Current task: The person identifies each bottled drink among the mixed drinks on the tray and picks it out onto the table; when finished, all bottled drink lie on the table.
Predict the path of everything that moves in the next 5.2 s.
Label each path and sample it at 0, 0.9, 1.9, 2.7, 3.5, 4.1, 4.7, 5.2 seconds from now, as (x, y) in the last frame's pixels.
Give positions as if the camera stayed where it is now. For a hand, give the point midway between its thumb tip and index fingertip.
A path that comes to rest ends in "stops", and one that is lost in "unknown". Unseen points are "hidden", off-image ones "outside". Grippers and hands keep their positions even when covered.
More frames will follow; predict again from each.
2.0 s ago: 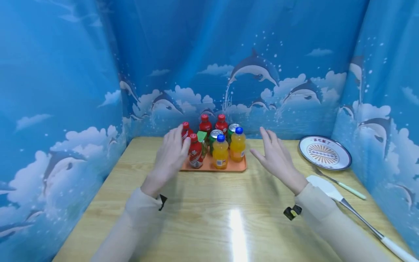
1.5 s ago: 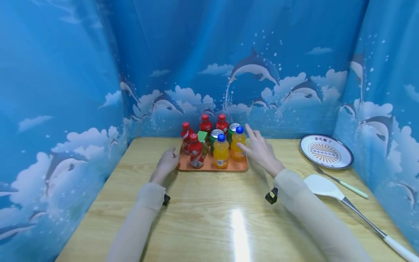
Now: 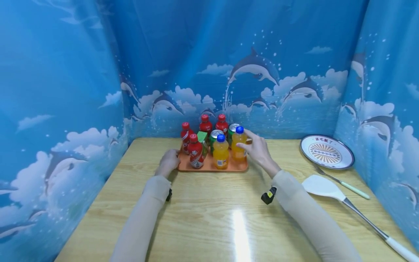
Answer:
orange juice bottle with blue cap: (239, 144) (250, 135) (257, 131) stops
right hand: (239, 136) (250, 125) (259, 121) (259, 123) (261, 122) (249, 123) (222, 141) (221, 145)

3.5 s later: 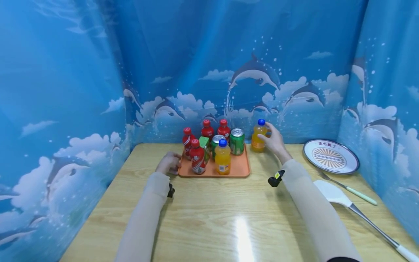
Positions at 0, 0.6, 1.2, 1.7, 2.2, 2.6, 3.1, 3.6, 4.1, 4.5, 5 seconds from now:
orange juice bottle with blue cap: (223, 158) (223, 158) (223, 158) (223, 157) (224, 155) (230, 150) (242, 143) (258, 137) (271, 136) (275, 135) (277, 135)
right hand: (263, 127) (251, 128) (224, 146) (223, 150) (224, 147) (230, 142) (242, 133) (260, 126) (271, 125) (277, 126) (279, 126)

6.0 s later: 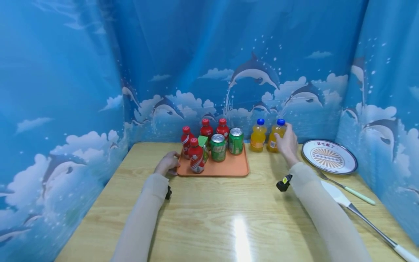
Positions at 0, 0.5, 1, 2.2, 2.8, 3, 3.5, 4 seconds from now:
red drink bottle: (196, 156) (196, 156) (196, 156) (196, 156) (195, 155) (196, 151) (212, 143) (237, 136)
right hand: (282, 127) (270, 120) (232, 131) (194, 149) (191, 151) (194, 147) (210, 137) (237, 127)

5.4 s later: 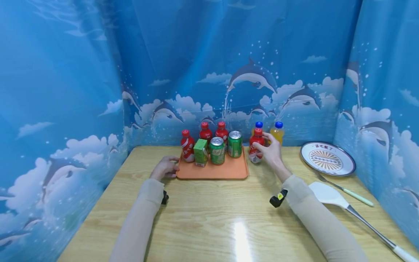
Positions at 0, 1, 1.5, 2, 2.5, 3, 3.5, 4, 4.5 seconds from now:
red drink bottle: (222, 132) (222, 132) (222, 132) (222, 132) (222, 132) (221, 131) (221, 127) (220, 122) (219, 121)
right hand: (258, 137) (260, 135) (236, 126) (224, 128) (222, 129) (221, 129) (219, 121) (219, 114) (220, 110)

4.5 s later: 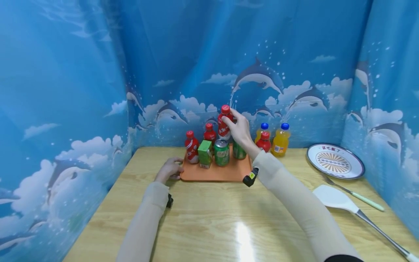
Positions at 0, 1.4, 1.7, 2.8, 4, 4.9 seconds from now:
red drink bottle: (225, 123) (240, 140) (250, 141) (283, 146) stops
right hand: (225, 111) (242, 127) (252, 127) (285, 133) (285, 137) (226, 133)

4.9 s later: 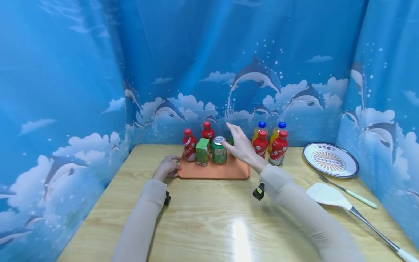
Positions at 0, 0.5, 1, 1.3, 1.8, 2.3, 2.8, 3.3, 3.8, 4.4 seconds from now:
red drink bottle: (208, 133) (208, 133) (208, 133) (208, 131) (208, 131) (209, 130) (211, 126) (212, 118) (221, 122) (246, 128)
right hand: (224, 131) (212, 129) (207, 128) (207, 129) (207, 129) (206, 126) (209, 118) (212, 108) (222, 109) (248, 113)

